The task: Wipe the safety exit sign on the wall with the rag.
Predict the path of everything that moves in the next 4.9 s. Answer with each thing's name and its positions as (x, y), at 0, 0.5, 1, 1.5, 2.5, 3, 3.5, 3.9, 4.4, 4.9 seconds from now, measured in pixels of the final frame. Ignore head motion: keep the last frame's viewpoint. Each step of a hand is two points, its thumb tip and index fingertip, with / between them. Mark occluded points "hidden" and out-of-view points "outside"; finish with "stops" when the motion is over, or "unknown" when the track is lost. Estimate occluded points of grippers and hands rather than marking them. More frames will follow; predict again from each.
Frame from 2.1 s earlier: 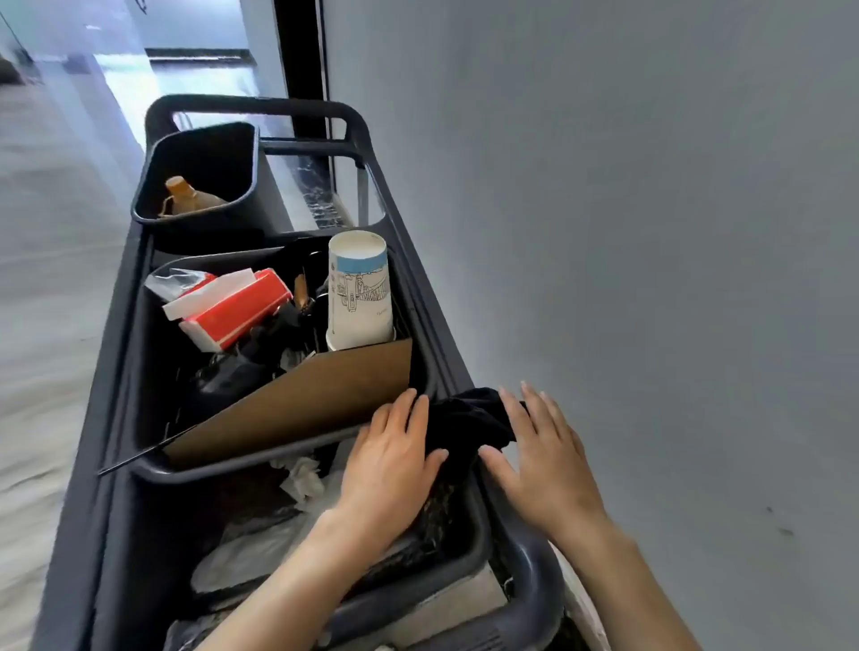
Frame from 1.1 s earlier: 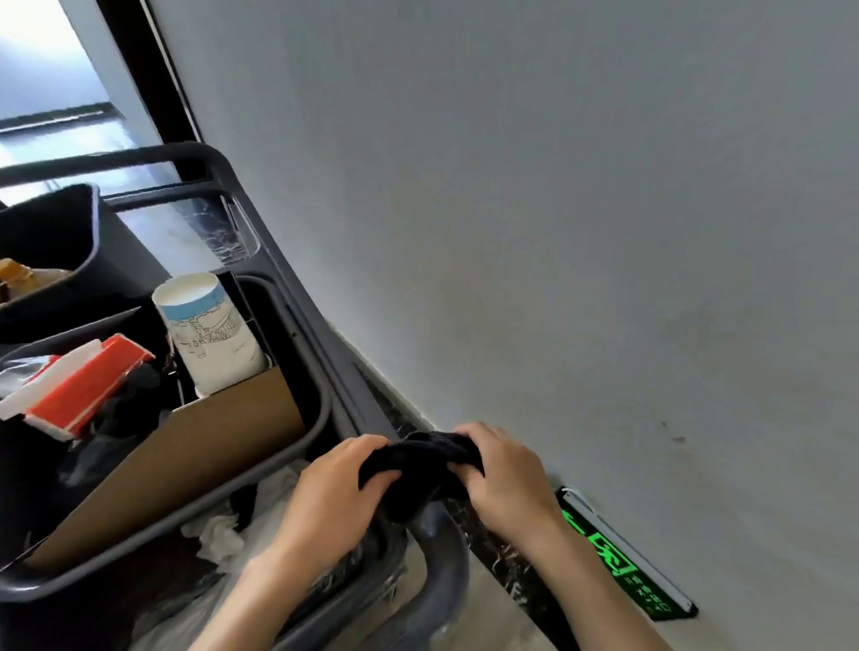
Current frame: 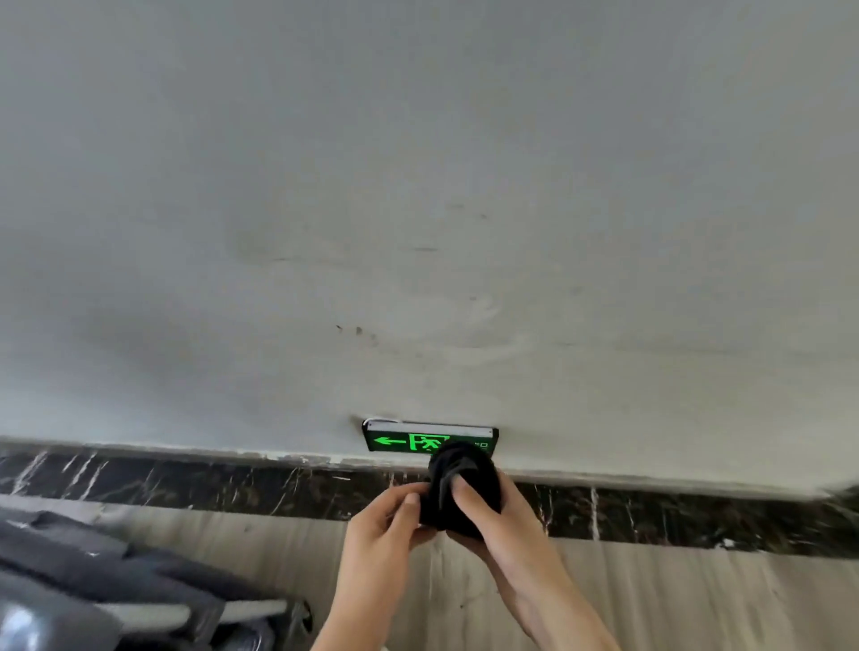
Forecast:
black rag: (462, 486) (452, 474) (455, 470) (439, 461) (386, 435) (448, 437) (469, 439) (481, 492) (510, 456) (502, 447)
left hand: (412, 503)/(440, 499) (428, 484)/(444, 474) (408, 438)/(416, 428) (415, 377)/(427, 360) stops
right hand: (449, 488)/(451, 469) (436, 480)/(442, 468) (445, 478)/(457, 456) (424, 472)/(439, 448) (396, 453)/(396, 432) (456, 457)/(460, 439) (465, 449)/(477, 436) (476, 499)/(483, 478) (504, 457)/(518, 444) (489, 445)/(505, 434)

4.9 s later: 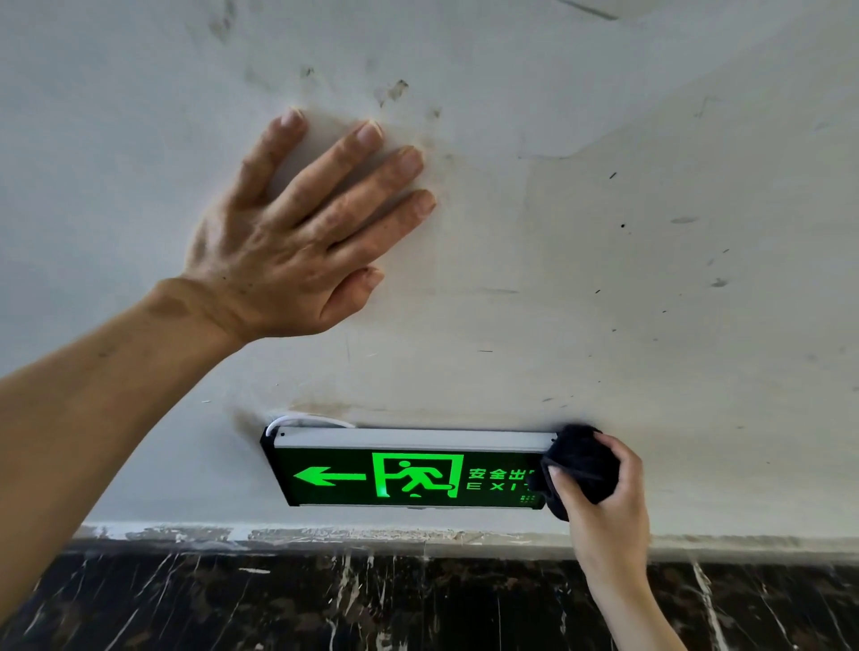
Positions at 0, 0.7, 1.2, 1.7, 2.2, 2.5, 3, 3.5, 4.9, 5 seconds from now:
black rag: (582, 466) (554, 507) (535, 584) (508, 541) (457, 536) (421, 535) (336, 536) (288, 587) (512, 481) (510, 481)
right hand: (550, 465)/(591, 433) (540, 507)/(552, 475) (528, 561)/(532, 554) (514, 523)/(514, 504) (457, 528)/(463, 510) (418, 527)/(425, 510) (334, 527)/(344, 507) (288, 597)/(298, 553) (487, 478)/(514, 455) (484, 477)/(509, 456)

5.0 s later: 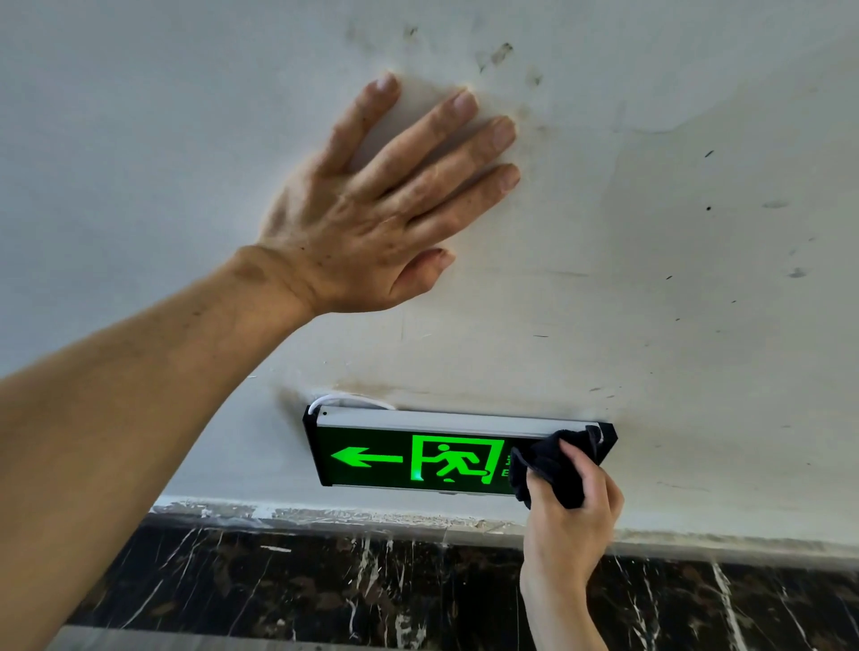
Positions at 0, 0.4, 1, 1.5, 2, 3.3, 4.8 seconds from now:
black rag: (553, 467) (562, 467) (542, 528) (587, 517) (548, 476) (310, 470) (463, 469)
right hand: (524, 463)/(555, 442) (530, 461)/(558, 441) (537, 534)/(542, 511) (552, 529)/(585, 503) (520, 474)/(548, 446) (305, 483)/(310, 453) (440, 467)/(459, 449)

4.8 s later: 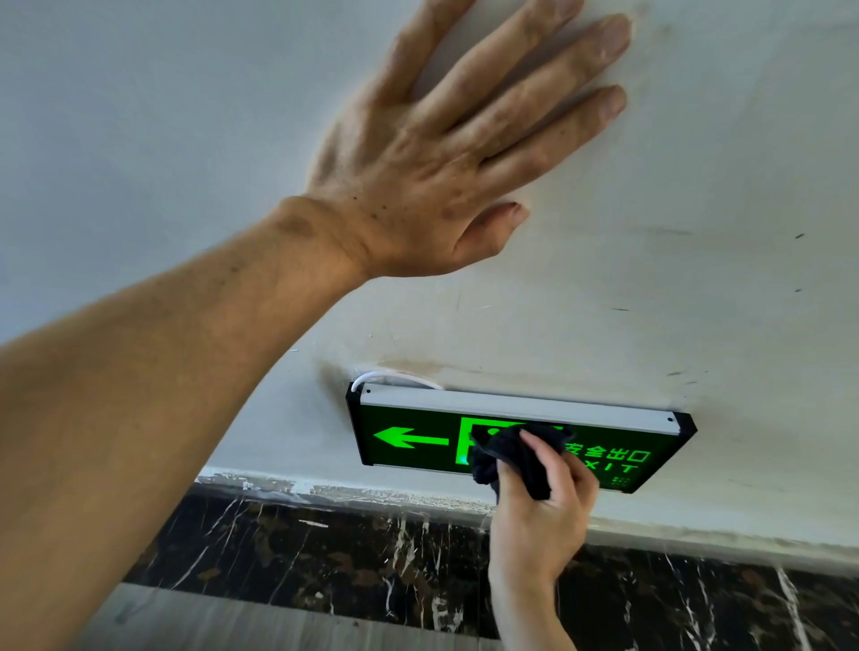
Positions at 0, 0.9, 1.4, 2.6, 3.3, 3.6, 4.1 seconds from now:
black rag: (518, 458) (332, 505) (578, 585) (305, 510) (286, 393) (340, 409) (342, 444)
left hand: (513, 171)/(591, 55) (507, 191)/(584, 64) (544, 399)/(551, 312) (293, 517)/(344, 490) (297, 439)/(279, 379) (350, 453)/(338, 406) (344, 472)/(352, 450)
right hand: (491, 453)/(515, 435) (337, 517)/(353, 477) (597, 605)/(593, 515) (533, 253)/(578, 118) (520, 240)/(570, 127) stops

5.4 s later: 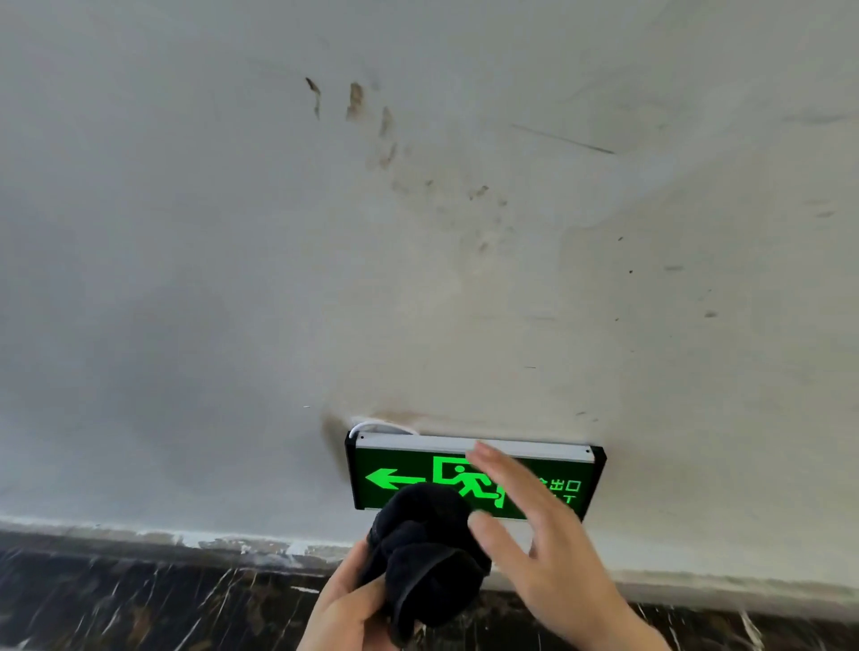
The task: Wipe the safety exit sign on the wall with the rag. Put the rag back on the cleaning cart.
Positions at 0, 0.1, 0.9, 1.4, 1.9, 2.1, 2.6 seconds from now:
black rag: (427, 554) (433, 553) (533, 421) hidden hidden hidden hidden
left hand: (398, 581)/(408, 537) (407, 580)/(414, 530) (395, 386)/(450, 413) unknown
right hand: (464, 517)/(458, 450) (465, 581)/(469, 482) (620, 421)/(590, 392) unknown

